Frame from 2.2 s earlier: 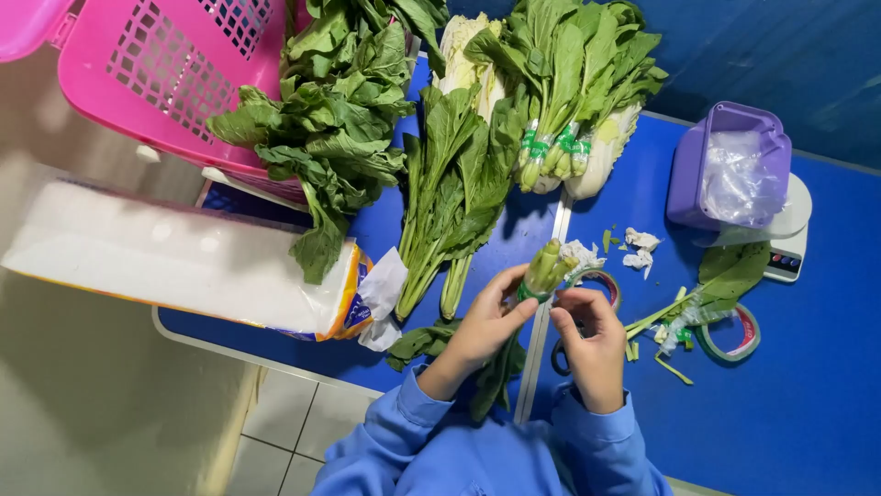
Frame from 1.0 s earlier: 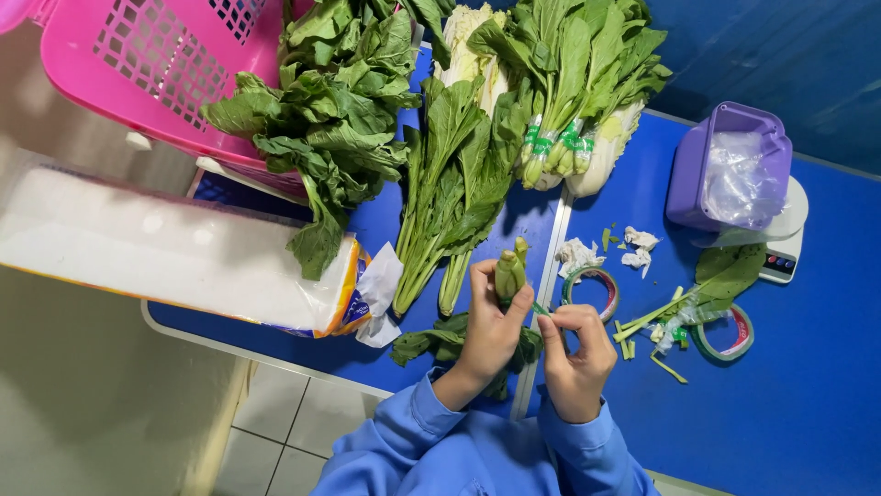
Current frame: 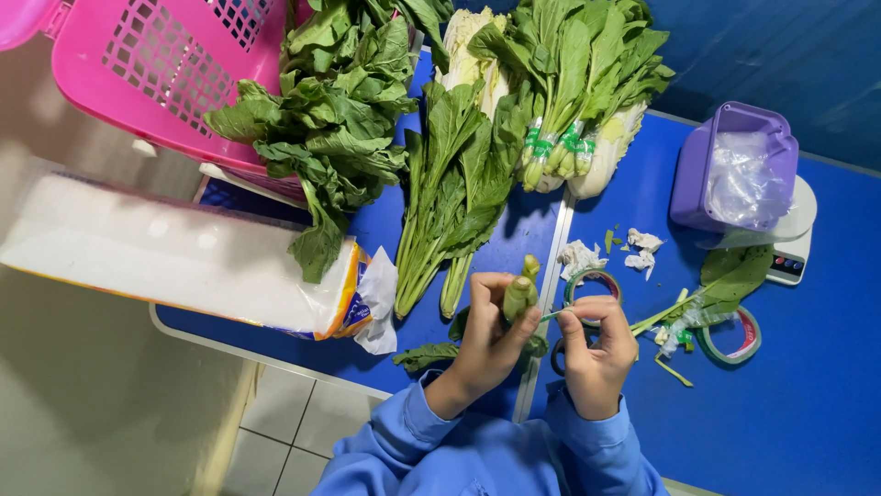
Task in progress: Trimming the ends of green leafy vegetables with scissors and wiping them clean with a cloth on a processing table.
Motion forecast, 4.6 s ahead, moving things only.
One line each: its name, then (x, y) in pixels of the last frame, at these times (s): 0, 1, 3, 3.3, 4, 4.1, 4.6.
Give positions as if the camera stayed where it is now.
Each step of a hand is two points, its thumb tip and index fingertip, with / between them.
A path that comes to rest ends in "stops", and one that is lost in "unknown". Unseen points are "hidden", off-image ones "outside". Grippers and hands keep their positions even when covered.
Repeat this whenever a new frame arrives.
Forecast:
taped bunch of leafy greens: (509, 314) (535, 316) (614, 63) stops
left hand: (534, 312)/(516, 290) (535, 305)/(552, 310) unknown
right hand: (566, 308)/(568, 319) (552, 307)/(572, 297) (555, 360)/(547, 313) (551, 334)/(505, 278) (512, 345)/(496, 291) (502, 307)/(495, 269) (482, 300)/(437, 280)

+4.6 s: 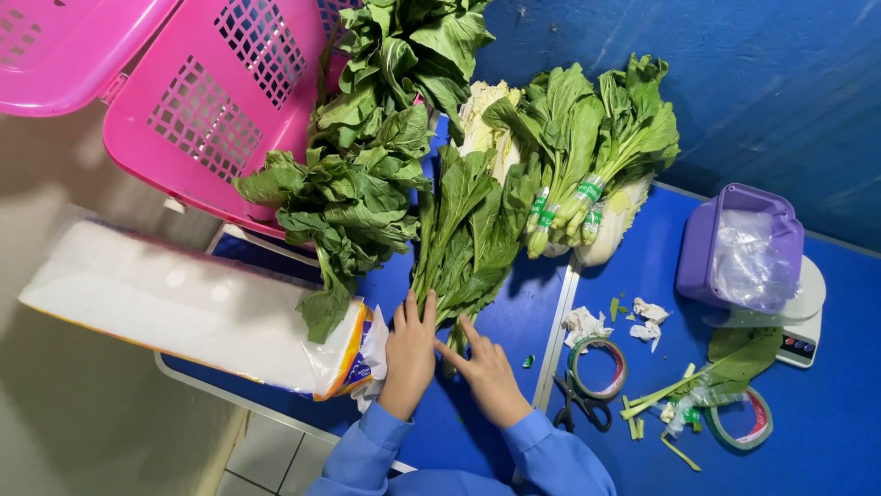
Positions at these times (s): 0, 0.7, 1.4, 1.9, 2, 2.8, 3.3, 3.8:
untaped stalk of leafy greens: (483, 269) (607, 357) (547, 325) (530, 329) (533, 333) (535, 388) (524, 377) (529, 387)
black-handled scissors: (574, 400) (574, 400) (574, 400) (574, 400) (574, 400) (574, 400) (574, 400) (606, 437)
left hand: (425, 337)/(429, 290) (412, 331)/(425, 286) (522, 389)/(560, 372) (526, 394)/(547, 371) (527, 399)/(549, 372) (557, 416)/(580, 369) (556, 390)/(565, 352) (562, 403)/(571, 361)
right hand: (484, 365)/(441, 343) (661, 400)/(667, 358) (568, 439)/(538, 429) (524, 434)/(525, 403) (533, 436)/(537, 407) (581, 407)/(581, 383) (571, 420)/(570, 400) (567, 426)/(572, 380)

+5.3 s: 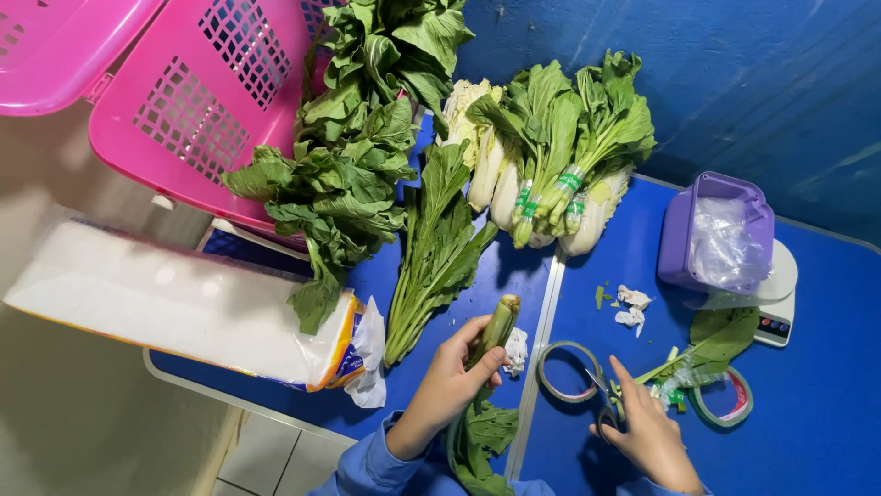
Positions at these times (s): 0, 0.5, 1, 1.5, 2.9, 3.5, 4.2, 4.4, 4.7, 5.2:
untaped stalk of leafy greens: (483, 386) (484, 387) (489, 388) (489, 387) (514, 367) (511, 367) (512, 360) (517, 366) (513, 378) (509, 381)
black-handled scissors: (607, 400) (616, 393) (651, 386) (653, 374) (699, 317) (685, 289) hidden hidden hidden hidden
roll of green tape: (569, 372) (577, 364) (594, 362) (586, 353) (598, 338) (593, 326) (617, 300) stops
left hand: (505, 350)/(510, 323) (506, 350)/(512, 325) (513, 353)/(519, 329) (511, 352)/(519, 328) (570, 346)/(563, 321) (572, 351)/(570, 317) (560, 316)/(557, 311) (556, 326)/(569, 317) (554, 355)/(566, 310) (548, 360)/(558, 317)
right hand: (591, 428)/(611, 356) (602, 415)/(619, 364) (606, 405)/(640, 354) (595, 400)/(637, 339) (581, 396)/(612, 336) (568, 399)/(608, 332) (579, 396)/(620, 337) (570, 395)/(621, 338) (571, 390)/(615, 347) (569, 374)/(594, 336)

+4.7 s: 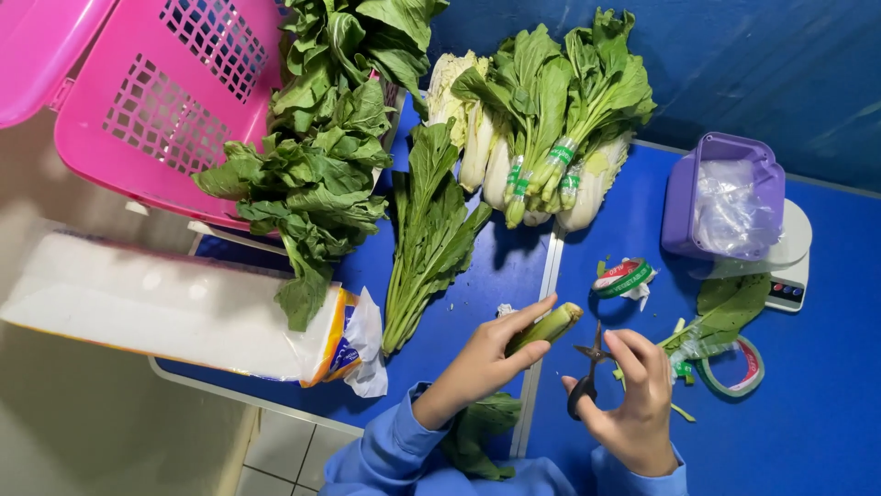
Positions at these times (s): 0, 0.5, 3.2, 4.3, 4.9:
untaped stalk of leafy greens: (505, 369) (502, 372) (469, 341) (464, 332) (500, 351)
black-handled scissors: (593, 364) (577, 354) (565, 330) hidden (540, 369)
crumpled white wiping tissue: (505, 314) (505, 314) (505, 314) (500, 325) (524, 318)
left hand: (547, 344)/(559, 296) (541, 349)/(551, 303) (491, 289)/(497, 302) (493, 312)/(501, 286) (527, 342)/(534, 307)
right hand: (568, 377)/(611, 332) (567, 360)/(589, 321) (547, 355)/(585, 303) (523, 327)/(523, 312) (561, 316)/(554, 309)

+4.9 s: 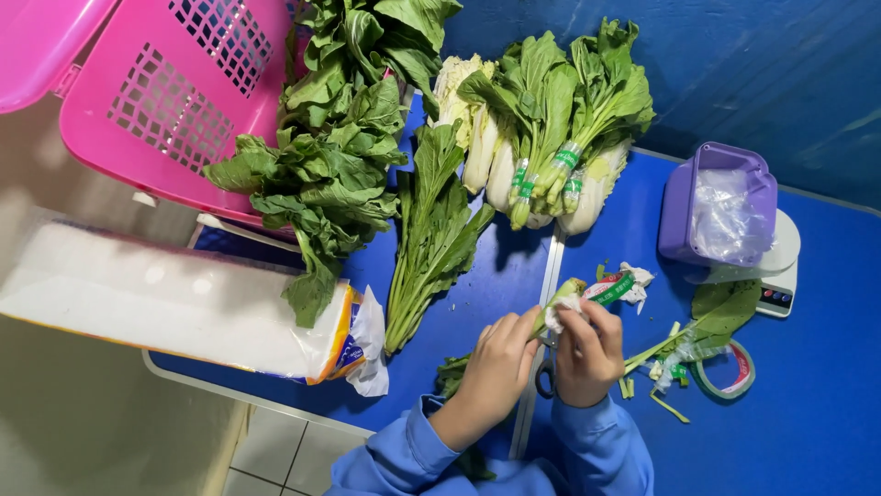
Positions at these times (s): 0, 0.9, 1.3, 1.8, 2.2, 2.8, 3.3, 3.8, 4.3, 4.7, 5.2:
untaped stalk of leafy greens: (507, 351) (510, 357) (510, 354) (513, 357) (511, 356) (515, 370) (511, 361) stops
crumpled white wiping tissue: (560, 311) (547, 330) (550, 326) (575, 307) (572, 317) (586, 323) (560, 325) (581, 318) (578, 322) (553, 343) (555, 340)
left hand: (533, 342)/(540, 308) (534, 336)/(548, 333) (531, 333)/(545, 318) (538, 342)/(551, 330) (537, 343)/(547, 325) (545, 353)/(558, 340) (542, 358)/(546, 325) (542, 352)/(546, 329) (547, 362)/(553, 341) (542, 356)/(547, 333) (542, 360)/(549, 340)
right hand: (568, 316)/(562, 310) (556, 337)/(551, 332) (568, 331)/(564, 327) (584, 313)/(580, 306) (580, 329)/(580, 324) (588, 328)/(593, 323) (559, 341)/(560, 338) (583, 325)/(586, 322) (577, 333)/(579, 334) (562, 350)/(563, 349) (559, 344)/(559, 347)

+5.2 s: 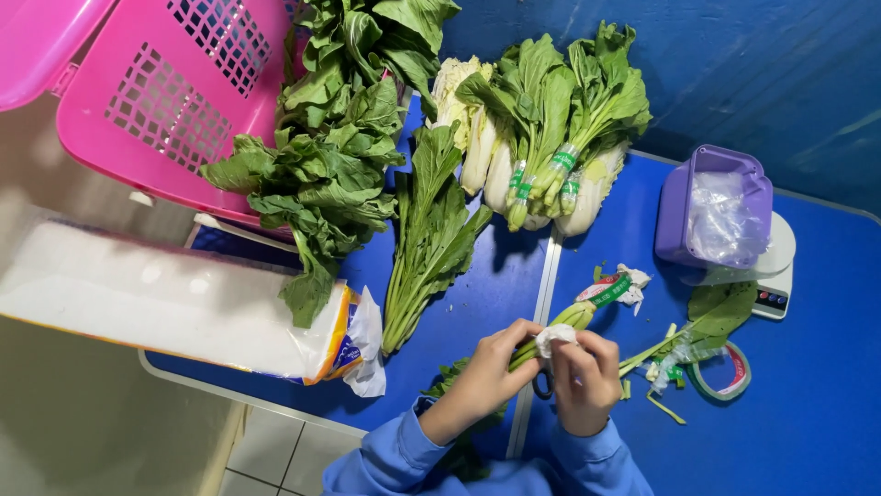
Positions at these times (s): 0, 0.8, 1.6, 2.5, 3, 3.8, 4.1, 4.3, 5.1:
crumpled white wiping tissue: (555, 340) (567, 342) (601, 325) (589, 329) (600, 329) (612, 315) (547, 352) (585, 320) (615, 344)
left hand: (541, 360)/(549, 340) (538, 355)/(545, 332) (543, 366)/(550, 347) (548, 372)/(555, 355) (549, 375)/(559, 358) (549, 373)/(557, 359) (539, 359)/(547, 335) (543, 364)/(550, 348) (530, 343)/(536, 316)
right hand: (558, 344)/(559, 347) (569, 350)/(575, 351) (593, 336)/(602, 337) (588, 341)/(592, 339) (597, 341)/(602, 339) (605, 324)/(611, 323) (556, 358)/(559, 357) (584, 330)/(588, 332) (622, 354)/(638, 337)

